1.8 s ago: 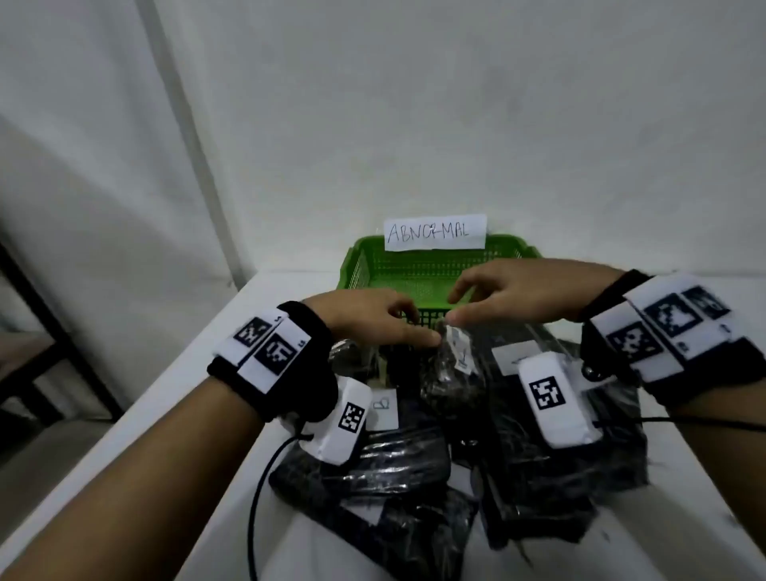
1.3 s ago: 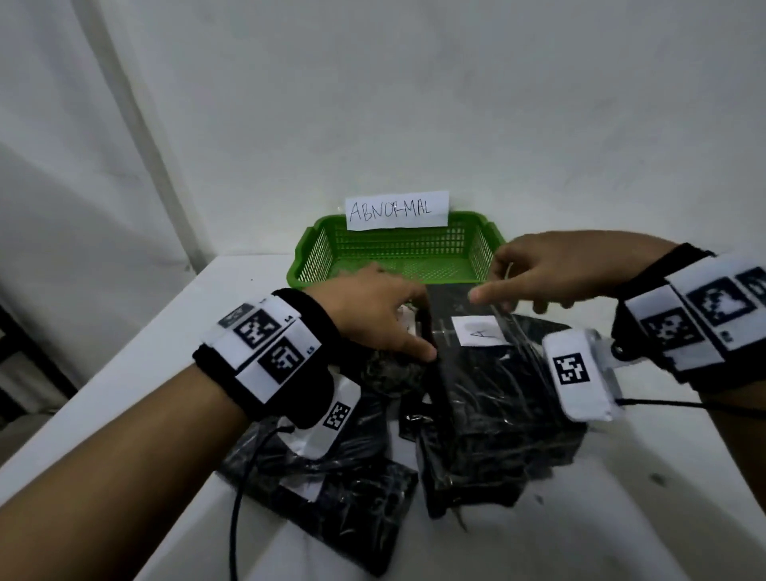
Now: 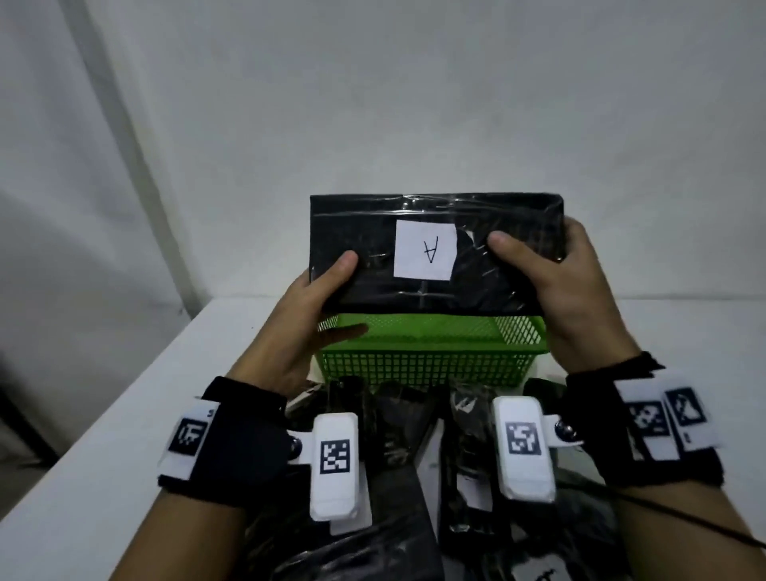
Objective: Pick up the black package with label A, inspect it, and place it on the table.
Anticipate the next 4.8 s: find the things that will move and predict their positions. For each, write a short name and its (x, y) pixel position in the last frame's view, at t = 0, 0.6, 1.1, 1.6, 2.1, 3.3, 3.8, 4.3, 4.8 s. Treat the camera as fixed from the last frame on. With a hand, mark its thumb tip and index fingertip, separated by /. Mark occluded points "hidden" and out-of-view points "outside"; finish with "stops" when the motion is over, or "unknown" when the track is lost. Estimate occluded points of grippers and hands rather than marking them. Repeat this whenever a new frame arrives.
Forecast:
long black package labeled A: (436, 253) (409, 270) (415, 262) (434, 248) (417, 253) (440, 253) (433, 260) (444, 251) (447, 249)
left hand: (353, 257)/(364, 256) (358, 273)/(341, 259) (371, 263)/(339, 241) (350, 241)/(361, 241) (364, 252)/(318, 223) (373, 260)/(351, 234) (362, 241)/(306, 230) (335, 221)/(323, 239) (360, 263)/(337, 223)
right hand: (488, 241)/(523, 216) (454, 270)/(484, 229) (460, 265)/(478, 235) (466, 264)/(512, 192) (457, 256)/(501, 223) (491, 246)/(520, 196) (491, 243)/(516, 191) (553, 206)/(554, 222) (516, 248)/(529, 186)

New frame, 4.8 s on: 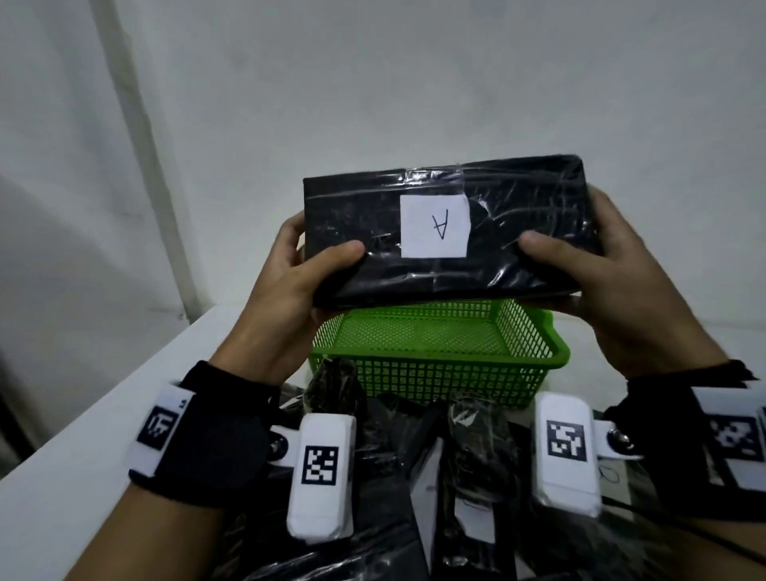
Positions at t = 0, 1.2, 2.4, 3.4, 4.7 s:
long black package labeled A: (450, 232) (453, 252) (510, 184) (426, 254) (491, 213)
left hand: (357, 250)/(338, 214) (371, 216)/(424, 204) (416, 306)/(417, 250) (371, 210)/(441, 260) (382, 294)/(387, 263)
right hand: (526, 237)/(540, 176) (446, 261)/(460, 175) (441, 256)/(546, 157) (432, 260)/(448, 188) (563, 165)/(504, 170)

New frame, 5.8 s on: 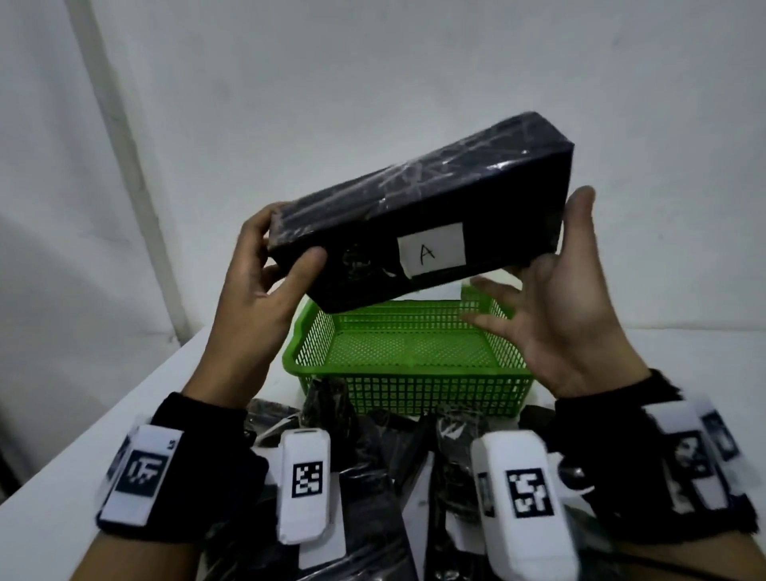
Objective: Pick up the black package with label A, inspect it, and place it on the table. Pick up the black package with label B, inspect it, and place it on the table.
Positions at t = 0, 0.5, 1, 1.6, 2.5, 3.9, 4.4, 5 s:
long black package labeled A: (425, 216) (540, 213) (648, 276) (589, 314) (610, 333) stops
rounded black package with black letter B: (589, 527) (589, 527) (589, 527) (589, 527) (575, 504) (402, 272) (422, 273) (416, 277)
left hand: (322, 251)/(301, 210) (447, 198)/(413, 158) (587, 294)/(570, 272) (578, 315)/(559, 320) (586, 334)/(567, 336) (365, 284)/(364, 268) (390, 277)/(376, 263) (379, 274)/(365, 255)
right hand: (579, 191)/(499, 202) (589, 218)/(626, 205) (662, 305)/(689, 256) (599, 334)/(609, 319) (589, 447)/(604, 441) (429, 269)/(446, 242) (440, 273)/(464, 246) (470, 247)/(457, 244)

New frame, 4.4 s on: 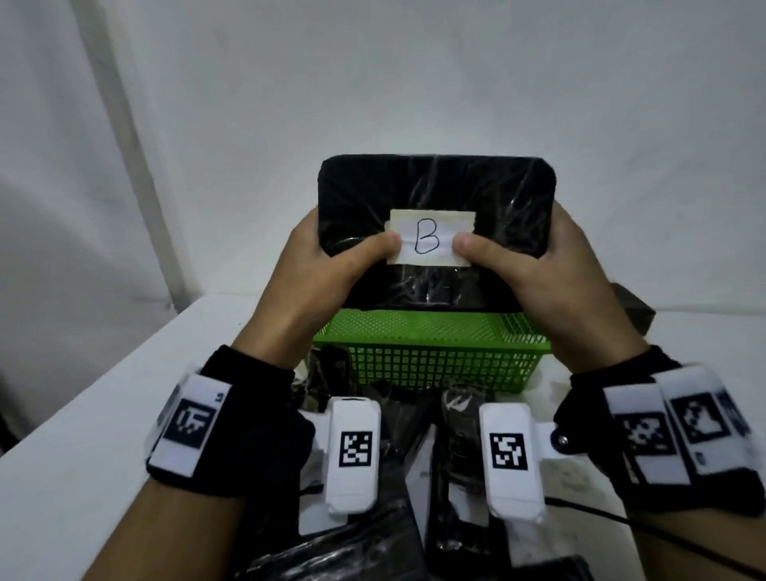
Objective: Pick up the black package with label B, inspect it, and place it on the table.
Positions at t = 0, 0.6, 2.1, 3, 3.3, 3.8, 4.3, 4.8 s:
rounded black package with black letter B: (436, 232) (429, 235) (424, 237) (419, 246) (419, 220) (427, 238) (419, 248) (449, 259)
left hand: (400, 238)/(384, 223) (389, 231)/(373, 214) (372, 235)/(347, 211) (345, 198)/(338, 214) (353, 229)/(326, 177) (378, 233)/(365, 218) (373, 239)/(375, 205) (399, 255)/(414, 231)
right hand: (455, 234)/(481, 207) (494, 201)/(475, 203) (447, 242)/(507, 174) (443, 264)/(482, 233) (462, 240)/(479, 215) (462, 245)/(494, 200) (470, 212)/(482, 187) (477, 213)/(513, 180)

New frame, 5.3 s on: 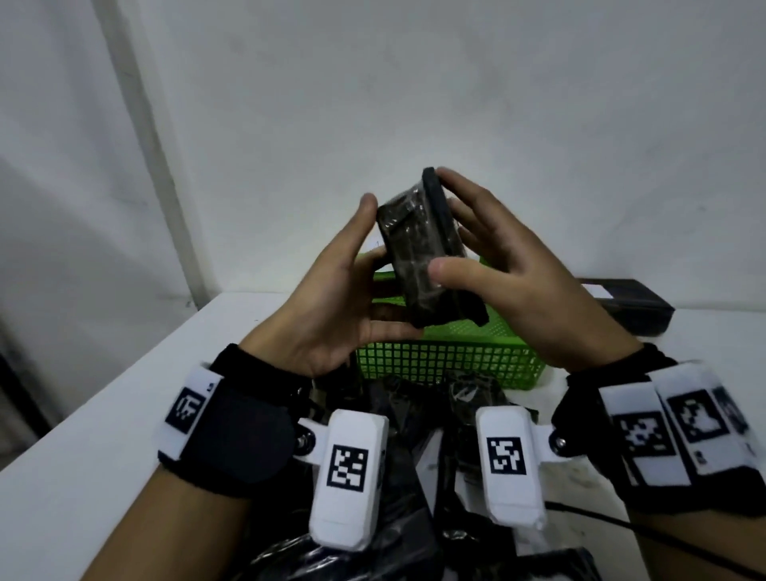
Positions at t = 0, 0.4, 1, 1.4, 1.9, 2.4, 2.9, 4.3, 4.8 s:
rounded black package with black letter B: (429, 249) (426, 252) (461, 227) (427, 237) (463, 240) (423, 246) (455, 239) (478, 194) (689, 271)
left hand: (372, 195)/(442, 259) (379, 195)/(428, 221) (432, 280)/(425, 205) (368, 185)/(426, 198) (415, 240)/(423, 177) (405, 203)/(426, 203) (441, 280)/(429, 202) (440, 210)/(416, 160) (637, 263)/(606, 240)
right hand: (421, 265)/(440, 164) (432, 278)/(439, 183) (465, 221)/(458, 212) (422, 326)/(492, 167) (469, 232)/(461, 171) (438, 265)/(432, 188) (476, 256)/(482, 180) (491, 257)/(477, 186) (698, 257)/(713, 228)

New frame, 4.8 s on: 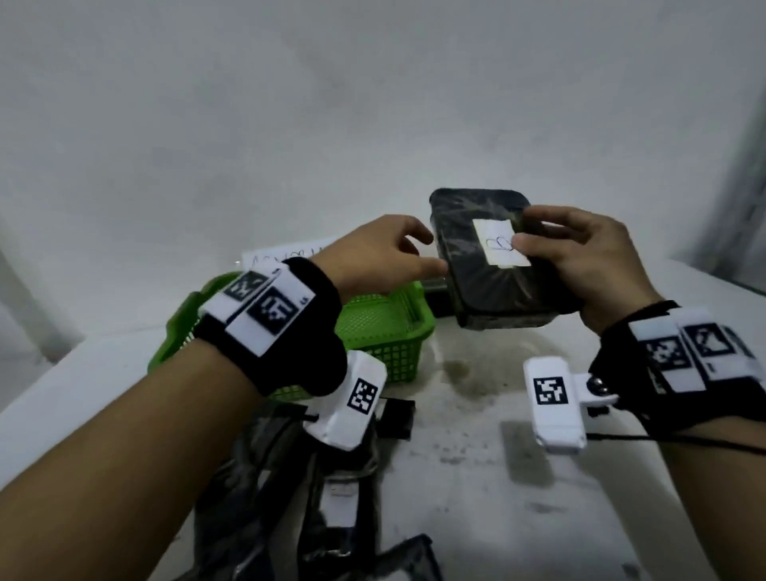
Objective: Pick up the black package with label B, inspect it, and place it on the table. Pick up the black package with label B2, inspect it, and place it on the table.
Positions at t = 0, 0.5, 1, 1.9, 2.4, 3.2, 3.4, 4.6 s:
rounded black package with black letter B: (497, 258) (462, 336) (466, 340) (466, 340) hidden hidden hidden hidden
rounded black package with green letter B: (227, 509) (227, 509) (227, 509) (167, 543) (200, 505) (204, 257) (219, 257) (274, 244)
left hand: (455, 256)/(437, 236) (430, 337)/(435, 322) (441, 305)/(438, 296) (138, 407)/(138, 422) (98, 392)/(131, 372) (218, 269)/(202, 236) (236, 279)/(215, 226) (266, 276)/(285, 257)
right hand: (510, 241)/(520, 214) (463, 320)/(470, 308) (451, 279)/(458, 271) (163, 415)/(211, 426) (203, 376)/(220, 394) (234, 255)/(256, 236) (259, 261)/(270, 235) (275, 253)/(284, 243)

